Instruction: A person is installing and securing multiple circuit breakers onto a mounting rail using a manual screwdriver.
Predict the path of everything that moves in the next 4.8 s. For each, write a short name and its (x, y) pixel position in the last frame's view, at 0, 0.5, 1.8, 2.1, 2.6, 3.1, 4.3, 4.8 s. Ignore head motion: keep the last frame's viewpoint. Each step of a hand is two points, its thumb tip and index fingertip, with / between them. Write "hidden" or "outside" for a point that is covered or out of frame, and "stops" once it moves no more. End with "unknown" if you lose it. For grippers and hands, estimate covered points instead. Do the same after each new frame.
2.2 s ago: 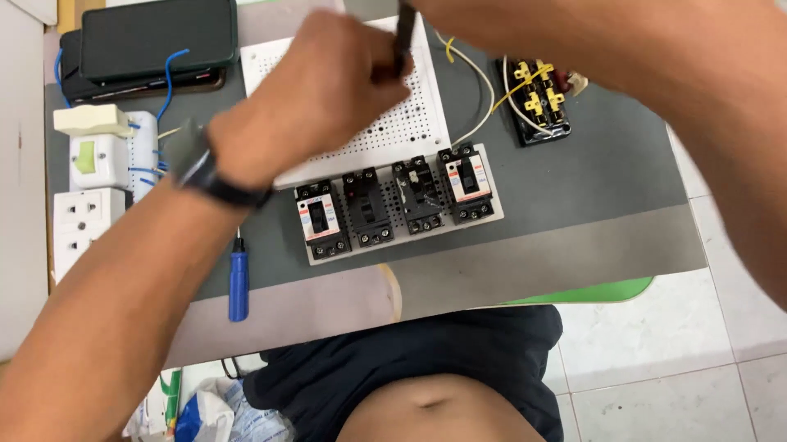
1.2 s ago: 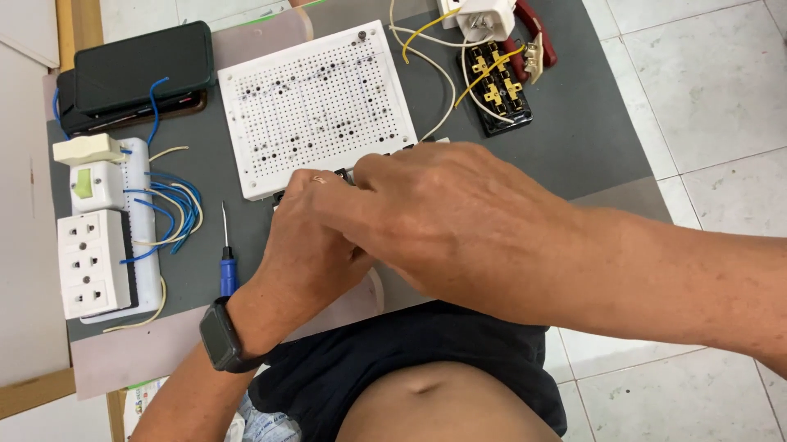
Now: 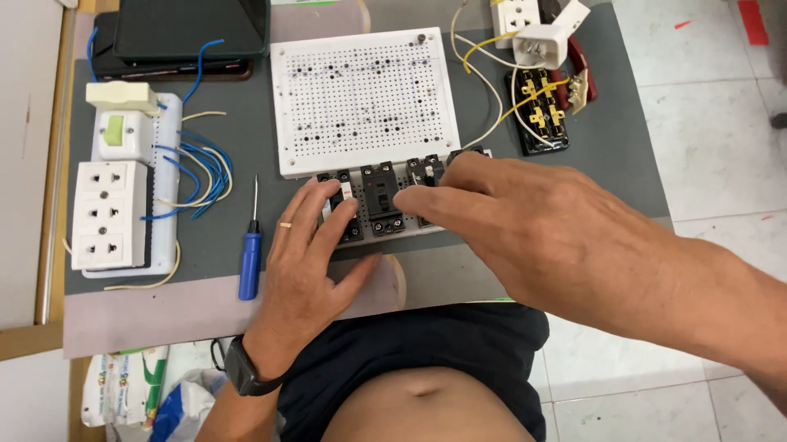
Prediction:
dark precision screwdriver with blue cap: hidden hidden hidden hidden (451, 172) outside hidden hidden
right hand: (464, 217)/(402, 209) (441, 208)/(405, 177) (434, 204)/(365, 178) (439, 209)/(375, 163) (412, 173)/(442, 170) outside unknown

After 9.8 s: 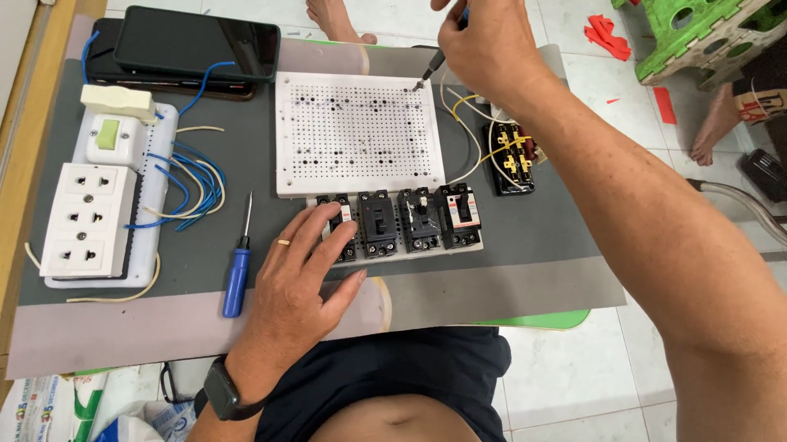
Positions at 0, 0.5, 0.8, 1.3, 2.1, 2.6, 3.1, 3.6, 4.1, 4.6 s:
dark precision screwdriver with blue cap: (444, 49) (450, 36) (464, 35) (450, 51) (453, 53) (439, 53) (465, 46) (588, 224) (556, 264) (578, 248)
left hand: (360, 267)/(353, 226) (359, 267)/(353, 227) (361, 266)/(355, 227) (360, 268)/(353, 227) (360, 268)/(354, 227) (359, 267)/(353, 228) (363, 269)/(357, 229) (417, 105)/(411, 91) (423, 85)/(407, 87) (442, 247)/(449, 234)
right hand: (447, 25)/(442, 15) (463, 12)/(470, 14) (476, 14)/(496, 18) (467, 24)/(471, 29) (457, 35)/(452, 16) (459, 40)/(426, 19) (484, 30)/(465, 14) (624, 206)/(633, 188) (589, 250)/(592, 240) (621, 236)/(629, 226)

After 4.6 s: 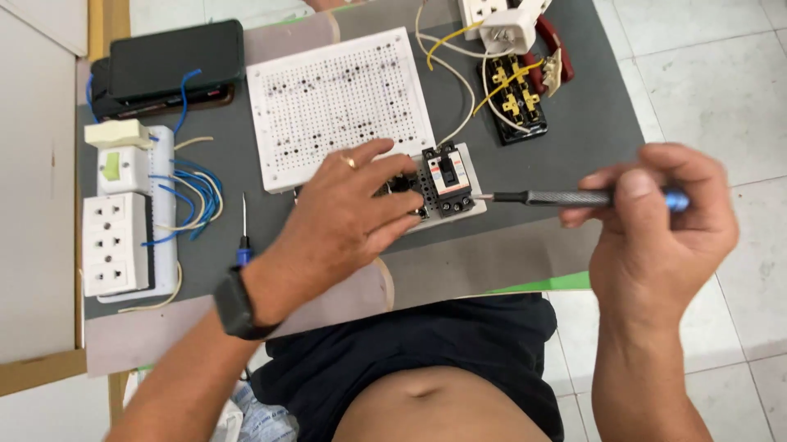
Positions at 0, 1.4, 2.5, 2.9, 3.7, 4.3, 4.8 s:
dark precision screwdriver with blue cap: (580, 199) (470, 199) (490, 203) (479, 202) (443, 203) (417, 199) (412, 199)
left hand: (417, 222)/(419, 208) (419, 219)/(411, 210) (429, 206)/(413, 215) (420, 207)/(412, 214) (421, 213)/(413, 216) (414, 224)/(405, 220) (253, 403)/(248, 390)
right hand: (633, 175)/(646, 159) (478, 174)/(472, 158) (496, 180)/(490, 162) (485, 178)/(475, 160) (451, 198)/(400, 161) (422, 184)/(375, 160) (428, 198)/(359, 182)

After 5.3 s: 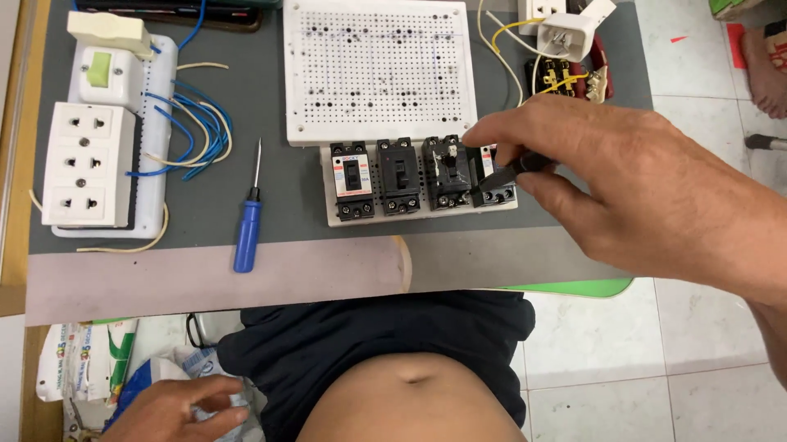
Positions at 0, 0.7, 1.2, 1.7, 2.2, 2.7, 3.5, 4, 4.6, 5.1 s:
dark precision screwdriver with blue cap: (510, 171) (494, 182) (529, 167) (522, 166) (501, 178) (520, 165) (526, 143) (519, 157) (519, 178) (523, 174)
left hand: (244, 404)/(245, 383) (316, 344)/(315, 370) (317, 342)/(316, 370) (317, 341)/(316, 368) (316, 342)/(319, 364) (315, 341)/(320, 363) (371, 250)/(361, 216) (400, 215)/(348, 143) stops
right hand: (534, 172)/(486, 131) (514, 169)/(482, 153) (490, 151)/(494, 135) (500, 180)/(477, 143) (510, 179)/(456, 141) (537, 184)/(489, 149) (499, 154)/(484, 107) (518, 155)/(492, 119) (511, 186)/(501, 157) (487, 179)/(517, 153)

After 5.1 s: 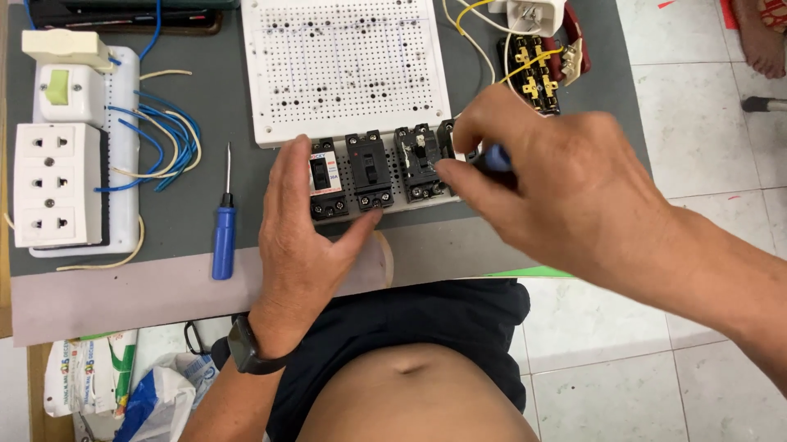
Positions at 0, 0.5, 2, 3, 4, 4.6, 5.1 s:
dark precision screwdriver with blue cap: (482, 160) (477, 136) (464, 170) hidden hidden hidden hidden
left hand: (375, 210)/(304, 141) (435, 204)/(439, 142) (442, 190)/(439, 172) (426, 210)/(427, 134) (410, 202)/(398, 139) (414, 205)/(400, 138) (415, 207)/(400, 139)
right hand: (448, 168)/(473, 138) (444, 123)/(464, 114) (471, 124)/(467, 114) (500, 144)/(505, 174) (499, 174)/(493, 211) (512, 150)/(518, 186) (528, 141)/(525, 192)

